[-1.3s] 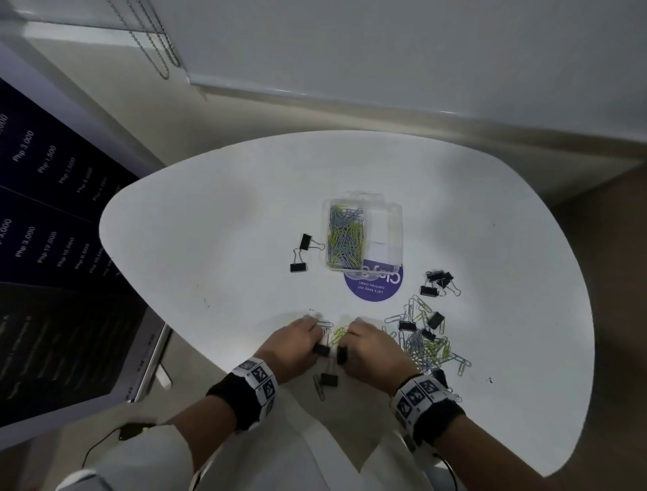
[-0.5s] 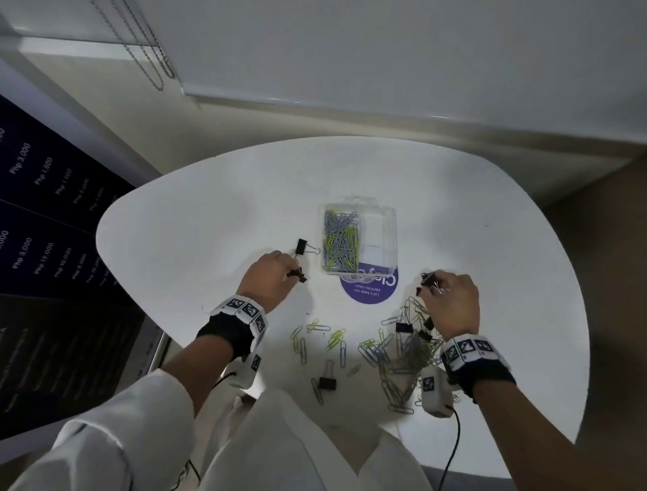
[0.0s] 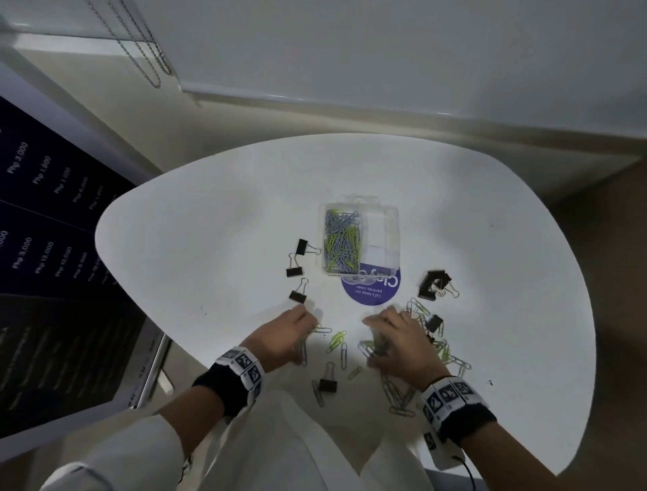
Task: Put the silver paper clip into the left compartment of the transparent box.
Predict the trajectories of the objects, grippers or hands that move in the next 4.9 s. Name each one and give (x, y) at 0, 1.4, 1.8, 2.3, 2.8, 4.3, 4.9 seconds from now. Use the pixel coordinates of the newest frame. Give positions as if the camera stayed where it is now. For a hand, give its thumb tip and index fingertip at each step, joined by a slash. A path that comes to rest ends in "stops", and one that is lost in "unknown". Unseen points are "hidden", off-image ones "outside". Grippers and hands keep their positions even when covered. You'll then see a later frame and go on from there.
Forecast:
black binder clip: (328, 386) (328, 386) (328, 386) (332, 378) (301, 308) hidden (297, 306)
left hand: (301, 363)/(315, 325) (331, 250)/(336, 240) (336, 358)/(342, 328) (329, 384)/(329, 373) (295, 310)/(303, 304) (337, 258)/(336, 261) (297, 354)/(304, 336)
right hand: (368, 364)/(364, 324) (357, 283)/(356, 275) (365, 299)/(358, 289) (377, 356)/(372, 350) (393, 381)/(380, 351) (362, 276)/(361, 271) (373, 351)/(373, 326)

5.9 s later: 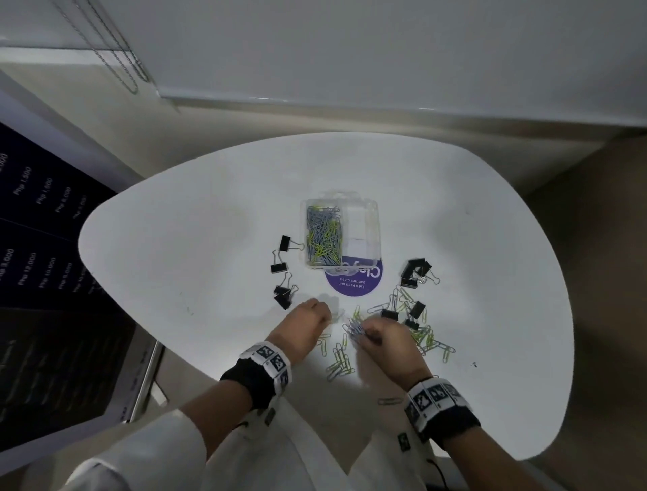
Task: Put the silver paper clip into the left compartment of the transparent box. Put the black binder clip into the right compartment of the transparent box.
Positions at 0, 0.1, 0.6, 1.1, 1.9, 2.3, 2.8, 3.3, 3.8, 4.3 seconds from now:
small black binder clip: (411, 324) (411, 324) (411, 324) (411, 324) (411, 324) (398, 314) (396, 305) stops
transparent plastic box: (342, 234) (342, 234) (342, 234) (344, 242) (342, 250) stops
bunch of silver paper clips: (355, 330) (349, 321) (327, 236) hidden hidden hidden hidden hidden hidden hidden
left hand: (322, 319)/(325, 321) (320, 295)/(321, 299) (303, 268)/(312, 252) (311, 305)/(319, 280) (321, 351)/(344, 335) (371, 349)/(385, 320) (340, 372)/(350, 334) (321, 343)/(336, 339) (332, 263)/(330, 261) (320, 295)/(321, 295)
right hand: (359, 335)/(368, 344) (356, 328)/(359, 335) (324, 237)/(330, 230) (361, 289)/(350, 272) (420, 352)/(425, 330) (389, 357)/(401, 328) (415, 389)/(420, 354) (411, 360)/(408, 361) (362, 272)/(365, 272) (382, 276)/(380, 270)

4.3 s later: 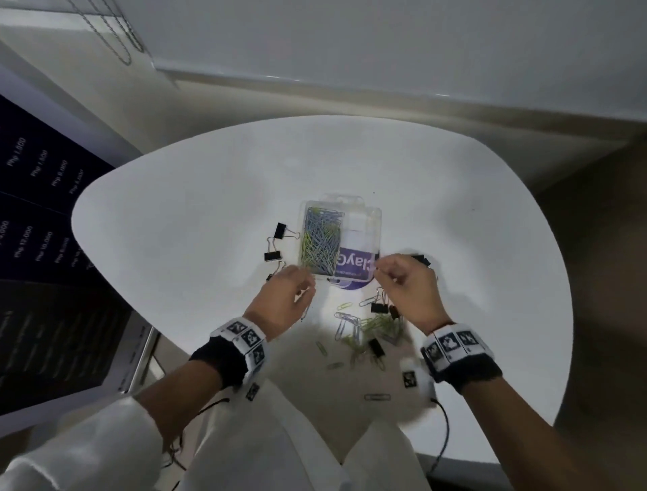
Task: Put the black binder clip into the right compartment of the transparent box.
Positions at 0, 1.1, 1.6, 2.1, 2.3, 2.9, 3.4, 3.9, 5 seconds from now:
bunch of green and silver paper clips: hidden hidden hidden hidden (357, 332) (365, 322) (329, 310) (313, 229) hidden
left hand: (312, 288)/(313, 288) (316, 339)/(327, 326) (316, 348)/(335, 330) (334, 282)/(336, 279) (326, 252)/(327, 245) (357, 326)/(360, 309) (332, 314)/(327, 313) (312, 237)/(312, 221) (318, 344)/(320, 320)
right hand: (377, 273)/(375, 266) (390, 341)/(381, 320) (373, 328)/(366, 321) (367, 335)/(366, 333) (371, 331)/(371, 328) (383, 323)/(382, 317) (379, 325)/(372, 319) (344, 247)/(336, 239) (389, 315)/(391, 315)

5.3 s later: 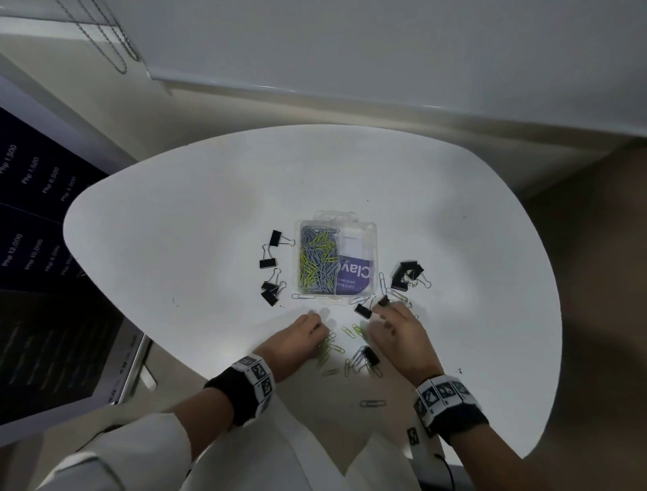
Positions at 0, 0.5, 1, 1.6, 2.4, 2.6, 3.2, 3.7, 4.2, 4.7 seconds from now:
black binder clip: (363, 311) (366, 320) (421, 273) (441, 277) stops
black binder clip: (392, 312) (392, 312) (392, 312) (370, 336) (379, 332) stops
black binder clip: (399, 286) (399, 286) (399, 286) (399, 286) (377, 286) stops
black binder clip: hidden hidden hidden (399, 274) (381, 275) (388, 285) stops
left hand: (309, 350)/(324, 333) (311, 352)/(326, 331) (313, 349)/(328, 329) (316, 350)/(329, 329) (317, 350)/(330, 329) (318, 349)/(330, 328) (315, 347)/(328, 329) (316, 344)/(328, 327) (315, 348)/(324, 327) (315, 341)/(321, 317)
right hand: (369, 326)/(371, 312) (363, 329)/(368, 319) (424, 282)/(423, 271) (378, 331)/(367, 320) (392, 305)/(382, 283) (404, 305)/(394, 285) (392, 339)/(384, 323) (414, 384)/(418, 373) (377, 415)/(374, 390) (341, 362)/(340, 340)

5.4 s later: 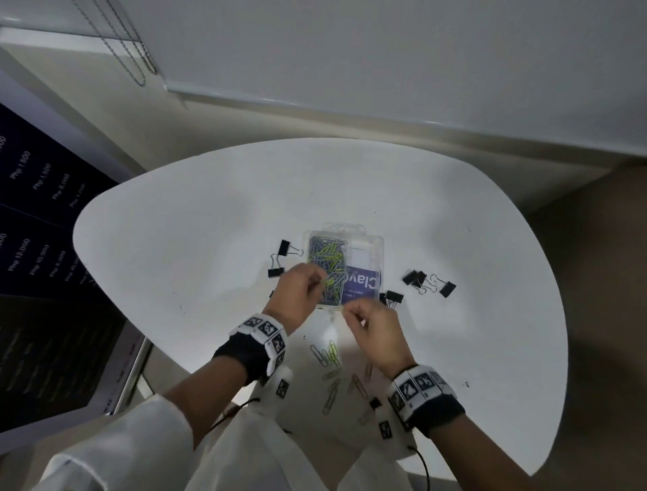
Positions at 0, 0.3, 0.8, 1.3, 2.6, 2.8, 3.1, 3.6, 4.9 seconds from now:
bunch of silver paper clips: hidden hidden hidden hidden (374, 333) (372, 334) (368, 338) (339, 281) hidden
left hand: (321, 283)/(326, 278) (308, 297)/(313, 298) (308, 331)/(313, 314) (301, 330)/(302, 329) (318, 372)/(333, 368) (311, 370)/(326, 355) (308, 352)/(327, 334) (292, 356)/(311, 346) (307, 365)/(321, 356)
right hand: (348, 314)/(345, 318) (339, 276)/(334, 267) (357, 341)/(350, 324) (356, 325)/(353, 328) (383, 332)/(375, 318) (376, 338)/(367, 324) (374, 337)/(372, 340) (340, 289)/(338, 278) (398, 355)/(396, 342)

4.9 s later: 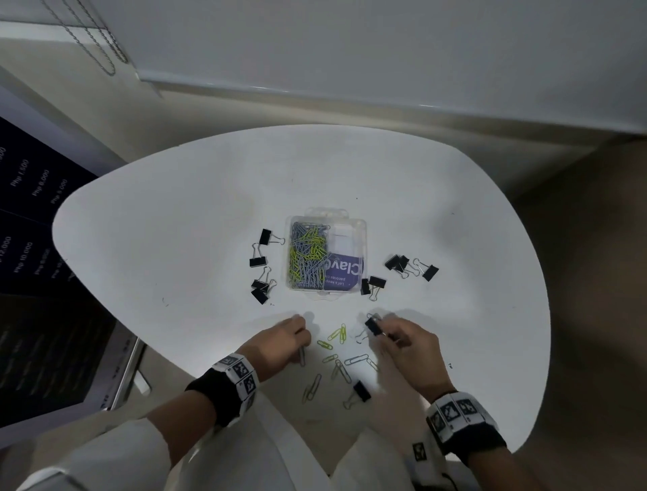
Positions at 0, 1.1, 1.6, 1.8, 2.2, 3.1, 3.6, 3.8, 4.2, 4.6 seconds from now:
black binder clip: (373, 326) hidden (401, 294) stops
small black binder clip: hidden (323, 325) (356, 316) (387, 299) (400, 275) stops
black binder clip: (361, 392) (361, 392) (361, 392) (361, 392) (361, 392) (361, 391) (358, 373) (366, 360) (403, 292) (399, 298)
left hand: (291, 351)/(305, 342) (314, 325)/(314, 333) (345, 321)/(351, 320) (331, 327)/(334, 320) (303, 347)/(302, 339) (301, 391)/(314, 346) (326, 401)/(328, 361) (327, 396)/(325, 354) (325, 363)/(345, 331) (324, 364)/(337, 344)
right hand: (381, 339)/(378, 327) (373, 328)/(368, 320) (349, 325)/(348, 317) (382, 303)/(380, 301) (386, 311)/(380, 289) (365, 395)/(365, 346) (351, 382)/(348, 369) (350, 362)/(355, 363) (400, 295)/(399, 283) (362, 372)/(355, 352)

